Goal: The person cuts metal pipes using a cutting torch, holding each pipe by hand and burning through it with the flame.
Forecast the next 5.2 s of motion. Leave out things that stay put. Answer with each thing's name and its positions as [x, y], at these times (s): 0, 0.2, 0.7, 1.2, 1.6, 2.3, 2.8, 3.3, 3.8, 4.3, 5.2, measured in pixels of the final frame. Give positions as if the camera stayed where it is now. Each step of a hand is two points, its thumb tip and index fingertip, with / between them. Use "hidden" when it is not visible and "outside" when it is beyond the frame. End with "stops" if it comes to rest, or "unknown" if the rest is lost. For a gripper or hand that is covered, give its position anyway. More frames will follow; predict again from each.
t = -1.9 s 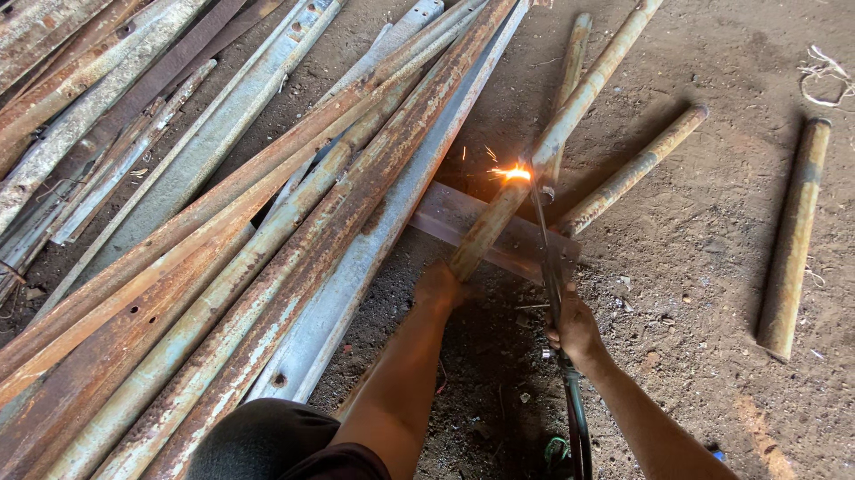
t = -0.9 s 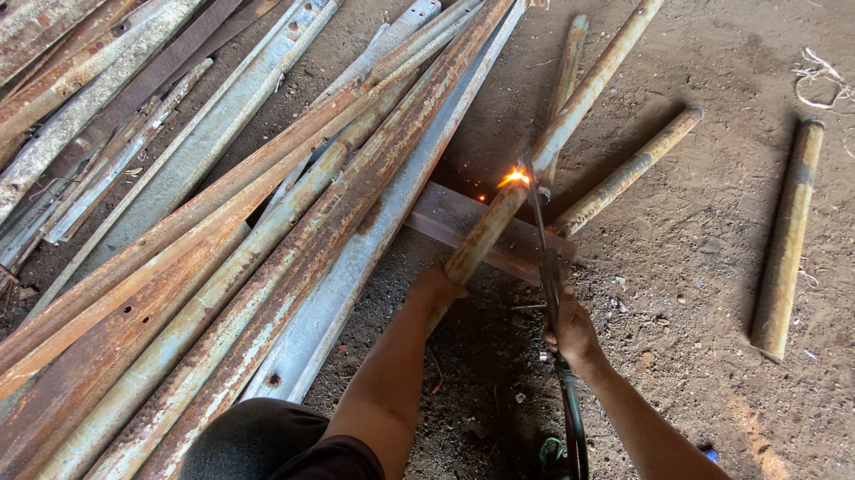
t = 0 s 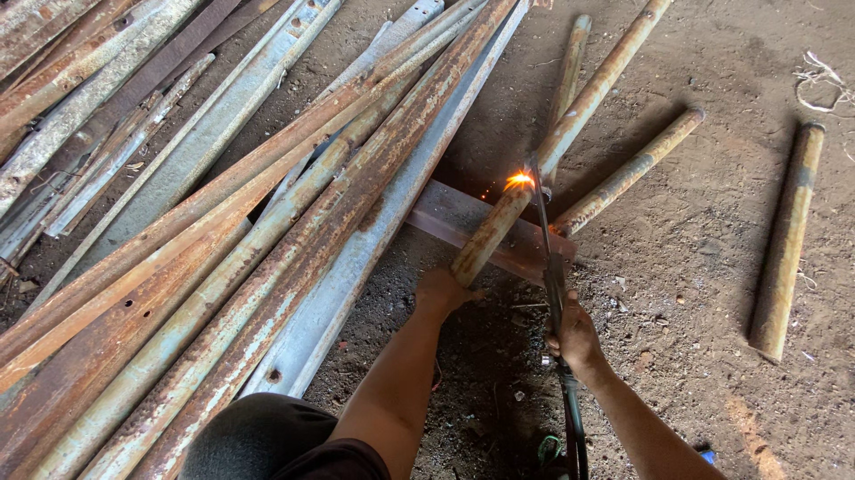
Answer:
long rusty pipe: [488, 237] [488, 237] [489, 239] [489, 240] [488, 242] [489, 245] [489, 248] [467, 245] stops
left hand: [471, 298]/[442, 273] [472, 298]/[444, 272] [471, 298]/[446, 273] [473, 299]/[448, 274] [472, 300]/[450, 273] [474, 299]/[448, 272] [463, 293]/[448, 267] [446, 285]/[431, 257] stops

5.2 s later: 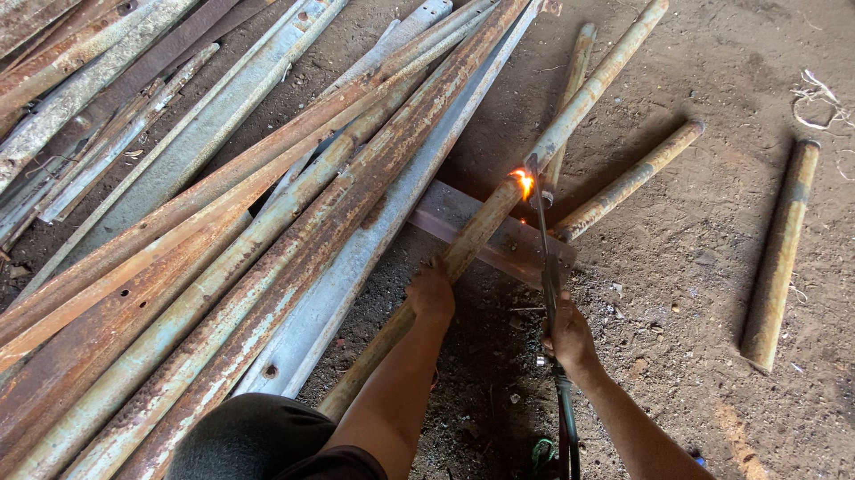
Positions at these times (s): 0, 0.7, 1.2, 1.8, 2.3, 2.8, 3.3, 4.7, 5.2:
long rusty pipe: [469, 244] [468, 245] [468, 244] [465, 241] [462, 240] [461, 240] [457, 240] [455, 238] [448, 236]
short reddish rusty pipe section: [594, 88] [594, 87] [594, 87] [594, 88] [588, 89] [584, 90] [579, 91] [576, 91] [566, 89]
left hand: [442, 282]/[431, 260] [441, 287]/[432, 260] [440, 294]/[431, 260] [435, 284]/[431, 257] [433, 286]/[427, 262] [436, 287]/[430, 259] [440, 294]/[422, 254] [434, 289]/[419, 258] [429, 293]/[409, 259]

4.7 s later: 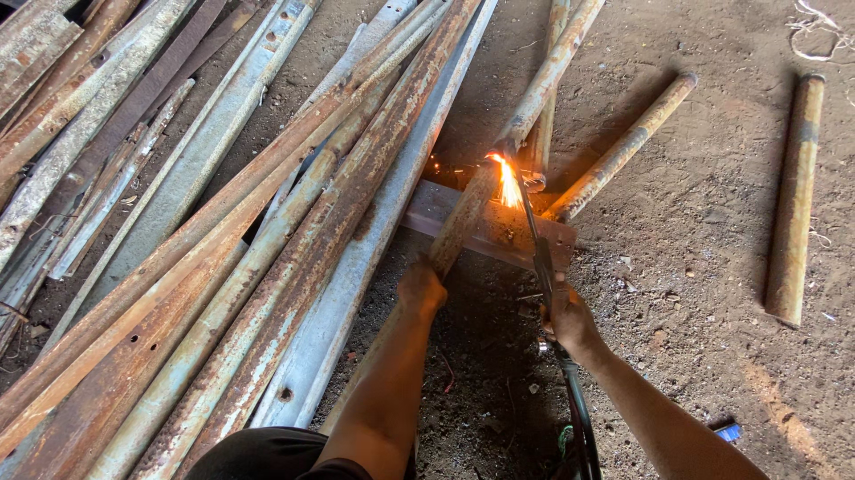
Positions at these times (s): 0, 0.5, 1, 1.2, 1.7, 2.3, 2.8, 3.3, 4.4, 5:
short reddish rusty pipe section: [553, 67] [545, 66] [545, 65] [544, 65] [543, 64] [544, 61] [534, 63] [531, 69] [537, 69] [606, 134]
left hand: [438, 287]/[419, 258] [434, 292]/[412, 260] [447, 293]/[406, 255] [444, 298]/[407, 258] [426, 290]/[407, 253] [423, 294]/[410, 273] [421, 298]/[412, 301] [423, 298]/[410, 289] [423, 298]/[412, 299] [422, 299]/[407, 278]
right hand: [563, 278]/[545, 306] [559, 274]/[542, 308] [555, 271]/[538, 298] [553, 271]/[538, 299] [553, 272]/[534, 292] [554, 272]/[537, 299] [548, 273]/[528, 296] [545, 273]/[527, 296] [550, 279]/[532, 306] [553, 278]/[537, 315]

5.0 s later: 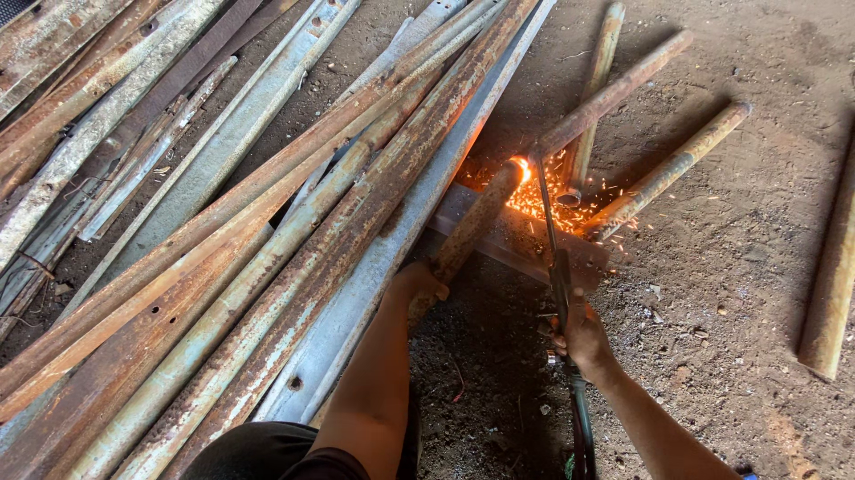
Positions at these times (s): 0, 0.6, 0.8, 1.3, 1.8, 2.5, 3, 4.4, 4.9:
gas cutting torch: [560, 269] [567, 270] [568, 269] [573, 264] [575, 260] [560, 263] [546, 263] [556, 233] [549, 234]
long rusty pipe: [465, 237] [465, 236] [461, 236] [451, 239] [462, 221] [467, 256] [465, 260] [490, 215] [492, 213]
left hand: [442, 296]/[428, 274] [448, 293]/[432, 296] [446, 299]/[415, 261] [422, 314]/[401, 283] [458, 262]/[432, 232] [443, 319]/[424, 270] [440, 307]/[429, 275] [458, 281]/[443, 247] [432, 307]/[421, 269]
right hand: [580, 290]/[560, 326] [589, 289]/[565, 323] [589, 289]/[567, 330] [593, 285]/[568, 310] [593, 282]/[564, 301] [576, 285]/[557, 294] [559, 295]/[550, 294] [567, 252]/[559, 260] [561, 250]/[552, 263]

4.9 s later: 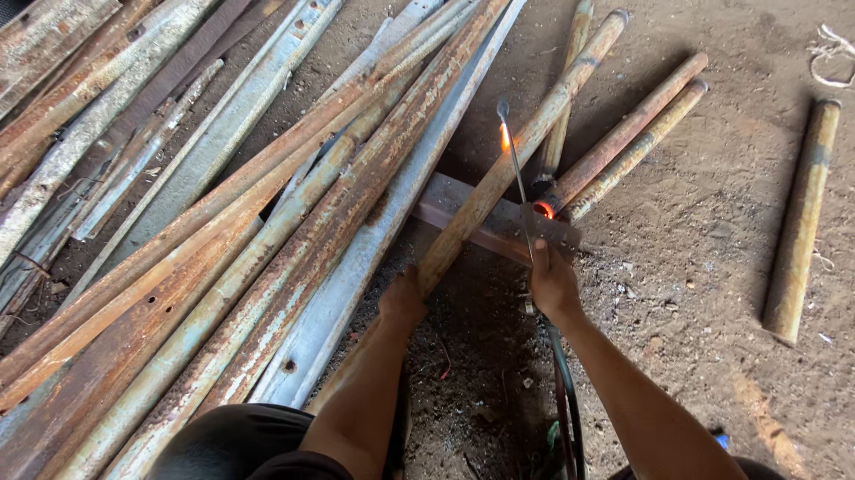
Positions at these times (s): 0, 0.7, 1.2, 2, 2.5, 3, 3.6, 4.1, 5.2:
gas cutting torch: [529, 228] [535, 234] [543, 236] [546, 242] [547, 243] [546, 246] [546, 246] stops
left hand: [419, 305]/[408, 268] [460, 273]/[443, 238] [429, 305]/[416, 265] [436, 304]/[421, 262] [427, 304]/[415, 274] [425, 303]/[414, 274] [434, 306]/[413, 276] [429, 307]/[414, 275] [440, 304]/[422, 272]
right hand: [541, 243]/[534, 257] [549, 249]/[539, 265] [556, 249]/[545, 259] [566, 256]/[543, 289] [568, 260]/[540, 281] [563, 262]/[542, 279] [563, 261]/[545, 276] [564, 261]/[546, 274] [563, 270]/[544, 285]

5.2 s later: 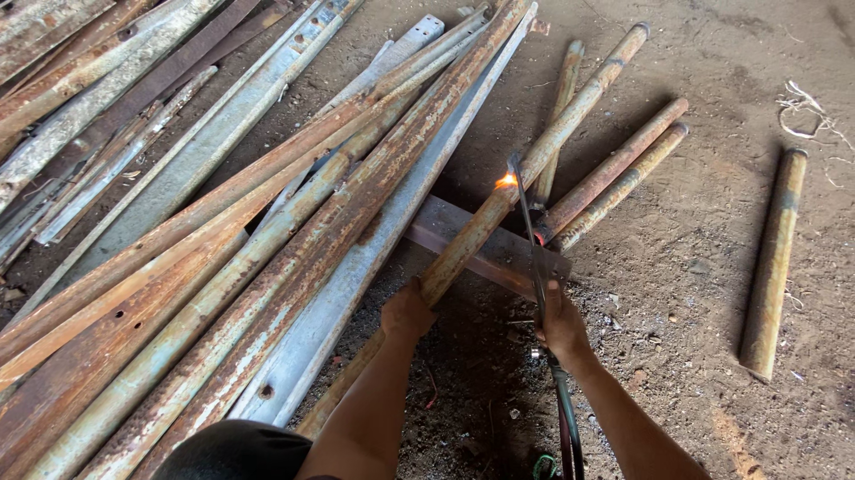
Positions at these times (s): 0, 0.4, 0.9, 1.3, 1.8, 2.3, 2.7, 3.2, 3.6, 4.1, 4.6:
right hand: [555, 286]/[534, 300] [564, 295]/[541, 309] [556, 286]/[535, 315] [554, 287]/[523, 303] [552, 299]/[528, 319] [554, 295]/[526, 309] [552, 295]/[533, 300] [550, 295]/[526, 306] stops

